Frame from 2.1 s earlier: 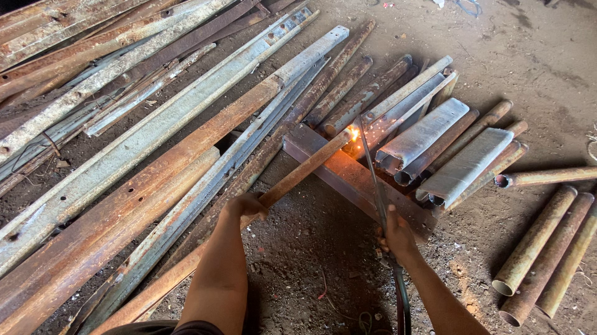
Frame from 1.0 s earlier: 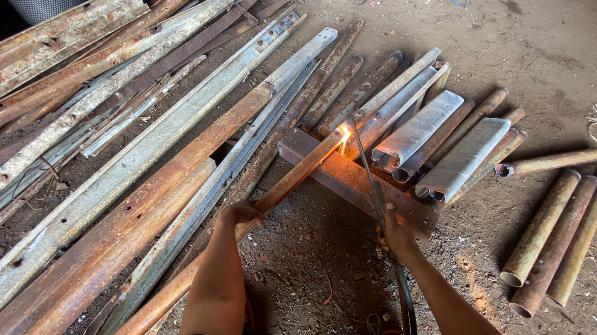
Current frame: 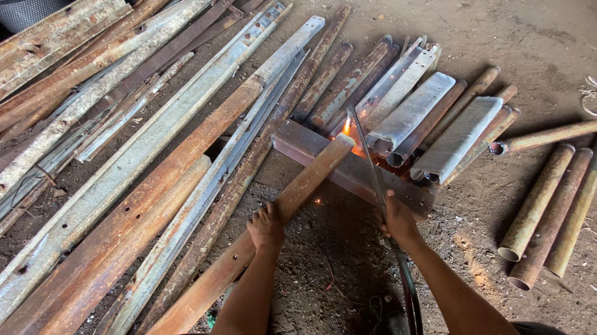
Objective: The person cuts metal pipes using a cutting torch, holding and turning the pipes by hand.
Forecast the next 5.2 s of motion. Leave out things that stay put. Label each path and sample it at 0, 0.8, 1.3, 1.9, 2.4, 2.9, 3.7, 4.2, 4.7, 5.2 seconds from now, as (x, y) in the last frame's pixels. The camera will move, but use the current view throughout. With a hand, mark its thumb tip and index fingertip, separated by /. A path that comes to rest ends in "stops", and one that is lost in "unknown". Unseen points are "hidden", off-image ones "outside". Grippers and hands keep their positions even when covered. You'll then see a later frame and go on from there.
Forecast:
cutting torch: (377, 181) (370, 180) (360, 172) (383, 162) (358, 170) (362, 172) (361, 170) (359, 175) stops
long rusty metal channel: (252, 240) (245, 244) (241, 245) (258, 204) (247, 209) (283, 166) (291, 165) (291, 168) (297, 167) (296, 169)
left hand: (275, 227)/(268, 202) (274, 228)/(264, 202) (265, 246)/(249, 215) (293, 201)/(272, 169) (257, 215)/(241, 198) (266, 201)/(249, 175) (262, 202)/(261, 175) (268, 198)/(264, 176) (279, 199)/(270, 174) (280, 194)/(275, 176)
right hand: (391, 192)/(377, 205) (383, 193)/(374, 210) (373, 186)/(363, 199) (394, 177)/(384, 199) (370, 185)/(363, 201) (376, 184)/(367, 201) (374, 182)/(366, 204) (372, 185)/(359, 196) (379, 186)/(368, 202) (375, 189)/(367, 207)

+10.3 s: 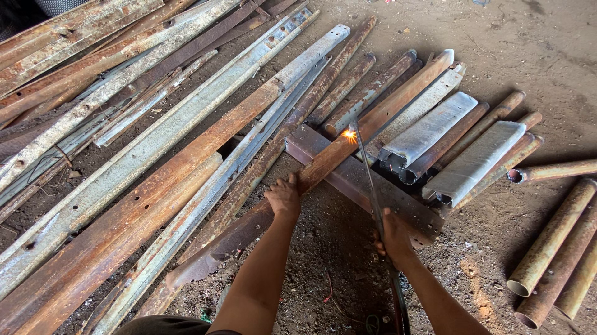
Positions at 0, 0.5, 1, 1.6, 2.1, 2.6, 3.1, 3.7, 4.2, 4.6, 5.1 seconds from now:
left hand: (286, 198)/(290, 174) (285, 199)/(290, 171) (287, 201)/(291, 174) (289, 201)/(292, 173) (296, 201)/(292, 176) (296, 200)/(293, 175) (296, 199)/(294, 175) (295, 207)/(296, 174) stops
right hand: (388, 211)/(373, 220) (389, 211)/(374, 220) (389, 212)/(373, 221) (388, 213)/(373, 220) (389, 212)/(374, 219) (391, 212)/(375, 219) (391, 212)/(375, 220) (392, 212)/(377, 223) (392, 213)/(376, 220) (393, 213)/(377, 222) (392, 212)/(381, 229)

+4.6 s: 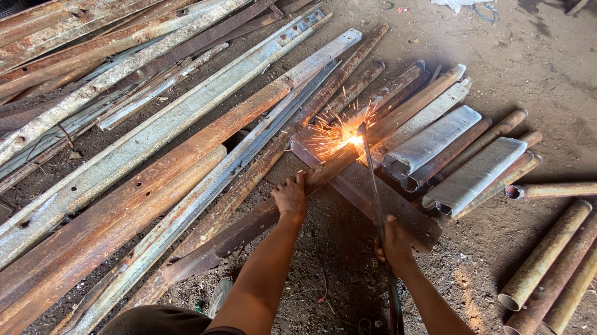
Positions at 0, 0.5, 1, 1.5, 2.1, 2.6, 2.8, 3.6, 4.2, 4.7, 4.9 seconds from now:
left hand: (295, 203)/(296, 174) (297, 204)/(296, 175) (295, 205)/(297, 176) (297, 204)/(297, 177) (298, 203)/(299, 174) (301, 198)/(300, 176) (301, 197)/(300, 177) (303, 206)/(302, 174) (306, 203)/(310, 173) (310, 203)/(313, 174) (309, 215)/(312, 181)
right hand: (392, 218)/(375, 226) (391, 217)/(378, 233) (392, 218)/(379, 235) (395, 219)/(381, 236) (394, 218)/(380, 240) (395, 217)/(382, 240) (394, 218)/(382, 241) (397, 220)/(386, 240) (396, 218)/(382, 240) (394, 216)/(382, 237) (394, 219)/(378, 230)

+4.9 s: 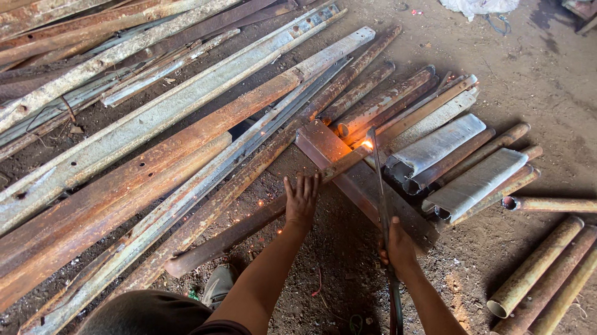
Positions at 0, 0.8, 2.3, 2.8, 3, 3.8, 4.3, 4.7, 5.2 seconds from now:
left hand: (311, 210)/(317, 177) (298, 198)/(307, 164) (296, 197)/(306, 163) (296, 192)/(306, 163) (296, 191)/(305, 164) (298, 187)/(302, 162) (294, 190)/(302, 163) stops

